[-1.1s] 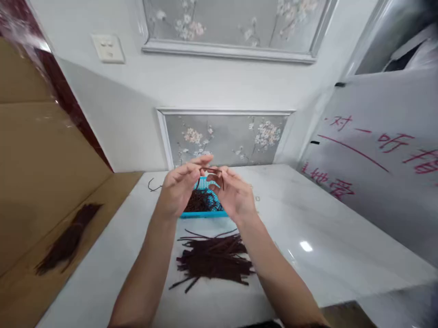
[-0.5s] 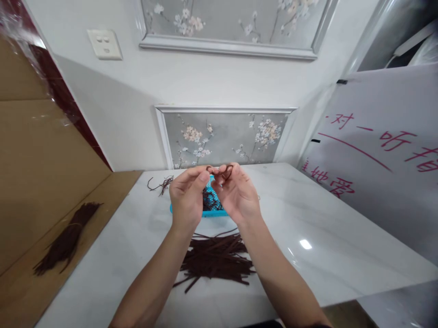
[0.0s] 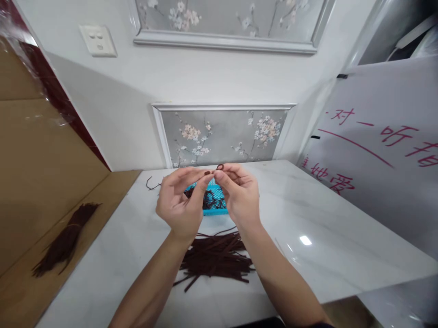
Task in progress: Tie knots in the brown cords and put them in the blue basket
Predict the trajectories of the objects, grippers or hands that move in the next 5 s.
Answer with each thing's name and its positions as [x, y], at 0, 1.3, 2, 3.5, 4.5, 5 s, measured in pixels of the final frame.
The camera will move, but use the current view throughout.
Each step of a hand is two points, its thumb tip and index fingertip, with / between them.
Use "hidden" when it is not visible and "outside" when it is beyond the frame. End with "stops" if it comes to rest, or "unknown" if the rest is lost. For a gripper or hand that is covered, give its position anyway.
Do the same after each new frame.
brown cord: [214, 169] [217, 175] [216, 179] [213, 171] [210, 169] [208, 170]
left hand: [208, 176]/[193, 166] [217, 179]/[217, 174] [214, 175]/[213, 182] [209, 171]/[212, 178] [207, 171]/[211, 169] [207, 174]/[207, 174]
right hand: [215, 173]/[220, 169] [220, 172]/[222, 171] [218, 179]/[222, 177] [216, 169]/[219, 168] [212, 170]/[213, 168] [213, 171]/[210, 171]

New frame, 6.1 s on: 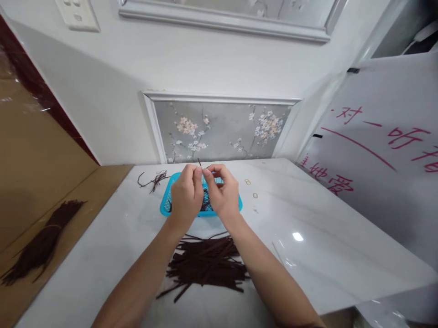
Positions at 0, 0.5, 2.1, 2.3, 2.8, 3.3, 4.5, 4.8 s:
brown cord: hidden hidden hidden [208, 239] [199, 204] [199, 162] [203, 160] [208, 162]
right hand: [206, 170]/[205, 173] [204, 171]/[205, 171] [213, 228]/[206, 230] [217, 234]/[215, 238] [208, 202]/[209, 210] [216, 157]/[213, 165] [212, 162]/[212, 150] [212, 161]/[215, 159]

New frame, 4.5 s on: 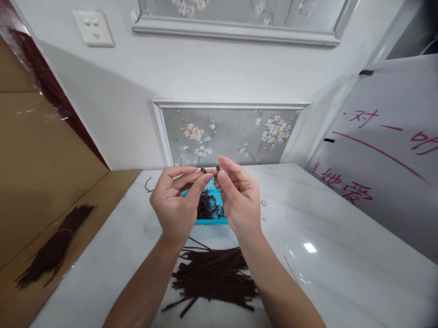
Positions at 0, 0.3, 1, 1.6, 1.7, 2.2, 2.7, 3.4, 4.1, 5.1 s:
brown cord: [211, 170] [217, 172] [214, 173] [215, 173] [214, 173] [213, 175] [211, 177] [215, 175] [211, 183] [218, 181]
left hand: [209, 173]/[196, 169] [212, 176]/[213, 170] [213, 178]/[213, 175] [213, 177]/[214, 172] [212, 176]/[213, 171] [212, 176]/[212, 175] [212, 179]/[208, 180] [214, 180]/[212, 175] [206, 186]/[214, 186] [215, 189]/[215, 183]
right hand: [220, 172]/[221, 160] [221, 172]/[224, 169] [212, 181]/[217, 172] [218, 175]/[217, 169] [218, 175]/[215, 168] [215, 176]/[214, 170] [214, 177]/[214, 172] [218, 177]/[218, 172] [214, 180]/[214, 178] [219, 183]/[224, 179]

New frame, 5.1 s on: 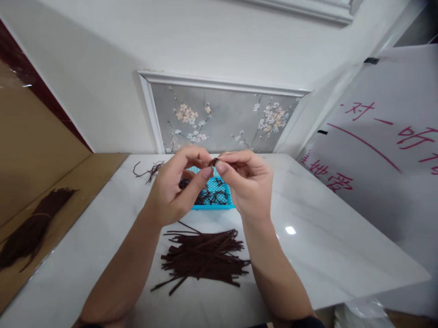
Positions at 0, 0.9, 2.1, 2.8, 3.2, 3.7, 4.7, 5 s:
brown cord: [214, 162] [210, 160] [204, 156] [206, 157] [205, 154] [196, 158] [191, 159] [190, 158]
left hand: [210, 170]/[211, 164] [206, 163]/[192, 150] [204, 157]/[185, 137] [205, 164]/[186, 143] [204, 159]/[188, 138] [192, 156]/[176, 154] [187, 155]/[179, 162] [186, 152]/[167, 157]
right hand: [215, 164]/[220, 160] [214, 164]/[218, 160] [210, 158]/[212, 158] [214, 158]/[212, 158] [210, 158]/[209, 160] [199, 162]/[198, 163] [198, 164]/[195, 166] [193, 165]/[191, 168]

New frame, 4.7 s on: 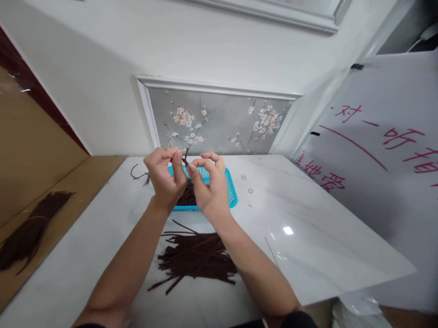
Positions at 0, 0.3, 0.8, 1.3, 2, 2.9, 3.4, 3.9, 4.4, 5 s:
brown cord: [185, 160] [185, 159] [176, 158] hidden hidden hidden hidden hidden hidden hidden
brown cord: hidden hidden hidden hidden [206, 182] [202, 169] [209, 160] [205, 170] stops
left hand: [181, 157]/[173, 163] [180, 154]/[162, 159] [165, 153]/[152, 150] [189, 185]/[188, 182] unknown
right hand: [192, 165]/[189, 167] [187, 166]/[186, 169] [182, 191]/[180, 196] [197, 234]/[192, 233] [216, 171]/[219, 174] [212, 171]/[214, 180] [222, 161]/[217, 162] [216, 169]/[215, 171] [213, 173]/[216, 175] [208, 174]/[211, 173]

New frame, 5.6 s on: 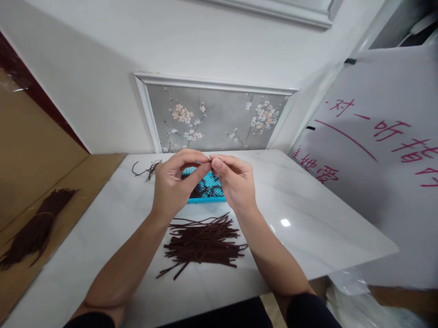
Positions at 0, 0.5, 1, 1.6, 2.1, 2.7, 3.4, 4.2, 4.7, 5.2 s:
brown cord: [210, 161] [208, 168] [215, 164] [211, 165] [212, 163] [210, 161] [206, 158] [203, 159] stops
left hand: [213, 165]/[211, 162] [204, 168]/[207, 166] [211, 170]/[212, 168] [205, 167]/[212, 164] [206, 166]/[211, 163] [211, 163]/[209, 165] [205, 162]/[203, 166] [201, 155]/[197, 173] [203, 154]/[199, 171] [198, 155]/[194, 172]
right hand: [214, 161]/[213, 158] [211, 170]/[215, 164] [215, 167]/[220, 162] [213, 168]/[219, 165] [213, 166]/[217, 163] [214, 162]/[215, 161] [210, 161]/[211, 160] [206, 163]/[206, 163] [206, 161]/[207, 161] [204, 164]/[205, 165]

